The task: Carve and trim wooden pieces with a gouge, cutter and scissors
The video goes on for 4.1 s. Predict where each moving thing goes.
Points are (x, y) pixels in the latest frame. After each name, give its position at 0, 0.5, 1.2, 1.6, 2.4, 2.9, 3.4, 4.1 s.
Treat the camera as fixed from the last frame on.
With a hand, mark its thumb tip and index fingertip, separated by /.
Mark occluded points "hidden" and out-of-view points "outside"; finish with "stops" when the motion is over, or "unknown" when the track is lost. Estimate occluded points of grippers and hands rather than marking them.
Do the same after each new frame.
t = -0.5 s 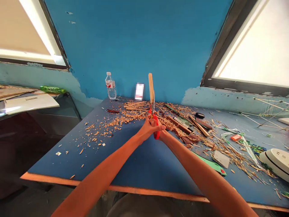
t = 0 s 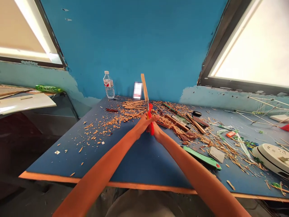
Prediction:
flat wooden strip: (145, 89) (147, 90) (149, 84) (134, 98) (131, 103) (129, 105) (115, 97) (119, 106)
scissors with red and yellow handles: (149, 112) (149, 113) (160, 123) (158, 141) (155, 142) (152, 143) (150, 143) (147, 142)
left hand: (156, 116)/(156, 116) (156, 111)/(156, 111) (135, 66)/(133, 71) (128, 53)/(128, 68) (122, 74)/(120, 78) (123, 64)/(120, 71) (95, 68)/(86, 75) (107, 75)/(97, 82)
right hand: (141, 122)/(141, 120) (140, 119)/(140, 118) (157, 134)/(154, 130) (164, 160)/(152, 150) (151, 155)/(153, 151) unknown

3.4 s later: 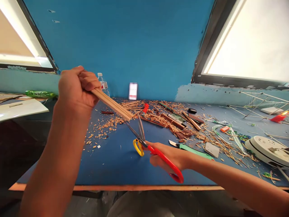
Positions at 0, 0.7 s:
flat wooden strip: (107, 100) (112, 109)
left hand: (84, 72)/(74, 80) (97, 78)/(87, 86)
right hand: (153, 166)/(162, 159) (152, 165)/(154, 157)

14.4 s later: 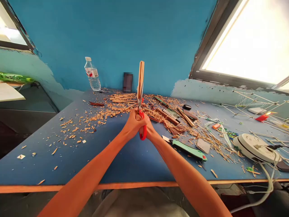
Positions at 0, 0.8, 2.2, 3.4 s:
flat wooden strip: (140, 82) (128, 81) (100, 113) (112, 97)
scissors with red and yellow handles: (140, 112) (140, 120) (145, 136) (152, 138)
left hand: (147, 113)/(144, 108) (118, 97)/(124, 97) (68, 83)/(84, 88) (98, 78)/(94, 77)
right hand: (128, 119)/(129, 117) (134, 123)/(137, 127) (143, 148)/(149, 135) (156, 153)/(159, 140)

